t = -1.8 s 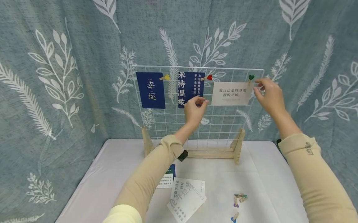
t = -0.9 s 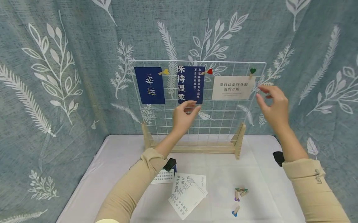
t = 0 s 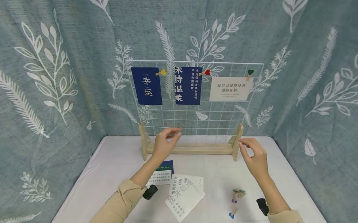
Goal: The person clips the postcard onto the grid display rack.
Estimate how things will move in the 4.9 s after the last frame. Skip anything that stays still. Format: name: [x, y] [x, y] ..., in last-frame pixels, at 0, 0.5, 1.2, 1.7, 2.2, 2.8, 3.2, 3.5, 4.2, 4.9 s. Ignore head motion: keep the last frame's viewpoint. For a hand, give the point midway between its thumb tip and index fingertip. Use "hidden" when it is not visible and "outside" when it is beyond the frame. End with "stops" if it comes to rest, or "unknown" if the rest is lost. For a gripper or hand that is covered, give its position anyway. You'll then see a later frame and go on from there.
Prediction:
white and green postcard: [161, 176] [161, 176] [161, 176] [161, 176] [161, 176] [158, 174] [157, 173] [157, 174] [155, 171] [152, 172]
dark blue postcard with two lines of text: [166, 164] [166, 164] [166, 164] [166, 164] [166, 164] [166, 164] [166, 164] [161, 160] [165, 167] [148, 179]
left hand: [175, 132] [158, 142] [130, 156] [136, 162] [152, 166] [154, 169] [151, 170] [149, 171] [145, 170] [143, 167]
right hand: [231, 141] [228, 155] [231, 171] [232, 177] [233, 186] [235, 191] stops

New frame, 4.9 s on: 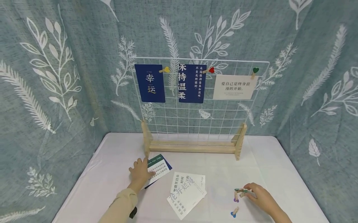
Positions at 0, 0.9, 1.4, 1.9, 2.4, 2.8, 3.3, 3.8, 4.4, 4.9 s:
white and green postcard: [156, 170] [160, 169] [163, 168] [169, 159] [168, 159] [163, 160] [165, 157] [164, 148] [163, 148] [160, 146]
wooden clip with mint heart: [239, 190] [239, 190] [239, 189] [241, 189] [241, 187] [241, 186] [241, 180] [236, 170] [226, 152] [225, 152]
right hand: [235, 190] [231, 187] [230, 189] [233, 189] [233, 187] [234, 186] [232, 178] [225, 168] [216, 152] [215, 148]

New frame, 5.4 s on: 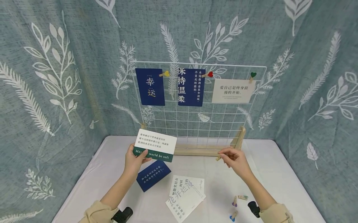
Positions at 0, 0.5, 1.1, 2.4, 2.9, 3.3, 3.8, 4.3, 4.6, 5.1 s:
white and green postcard: [155, 146] [153, 142] [152, 141] [151, 129] [156, 123] [156, 120] [156, 118] [159, 117] stops
wooden clip with mint heart: [220, 157] [216, 153] [217, 147] [203, 137] [193, 130] [190, 122] [185, 116] [182, 113] [182, 111] [182, 109]
left hand: [139, 145] [135, 144] [134, 144] [134, 132] [140, 124] [141, 121] [141, 120] [145, 118] stops
right hand: [212, 153] [207, 152] [209, 145] [197, 135] [187, 128] [184, 120] [177, 114] [176, 112] [178, 109] [178, 108]

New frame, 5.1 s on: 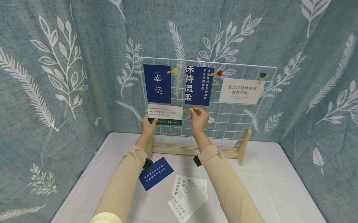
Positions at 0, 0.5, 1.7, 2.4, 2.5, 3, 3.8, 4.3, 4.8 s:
left hand: [150, 115] [150, 115] [146, 116] [142, 118] [142, 119] [144, 122] [147, 132] [139, 141] [135, 151]
right hand: [183, 108] [179, 106] [183, 108] [187, 113] [187, 114] [190, 118] [200, 128] [206, 138] [214, 147]

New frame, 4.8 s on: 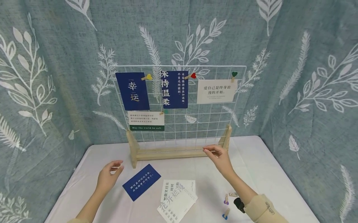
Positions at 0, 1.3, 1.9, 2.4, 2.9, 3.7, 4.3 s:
left hand: [118, 162] [127, 180] [128, 180] [128, 182] stops
right hand: [196, 148] [214, 169] [220, 173] [223, 176] [226, 178] [225, 182] [226, 183]

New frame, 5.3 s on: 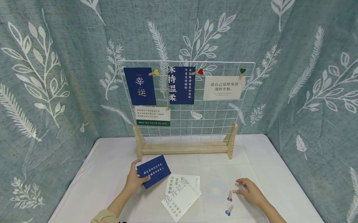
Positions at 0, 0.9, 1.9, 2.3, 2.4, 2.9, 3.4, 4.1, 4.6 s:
dark blue postcard with two lines of text: [154, 171] [164, 167] [166, 169] [165, 169] [165, 169] [165, 168] [166, 166] [166, 163] [169, 160]
wooden clip with teal heart: [237, 191] [240, 190] [239, 188] [239, 187] [239, 185] [238, 178] [233, 171] [228, 163] [227, 160]
left hand: [139, 167] [150, 168] [151, 170] [150, 170] [150, 170] [151, 169] [152, 167] [152, 164] [154, 161]
right hand: [228, 184] [223, 186] [225, 187] [226, 185] [226, 184] [222, 176] [220, 170] [217, 163] [212, 159]

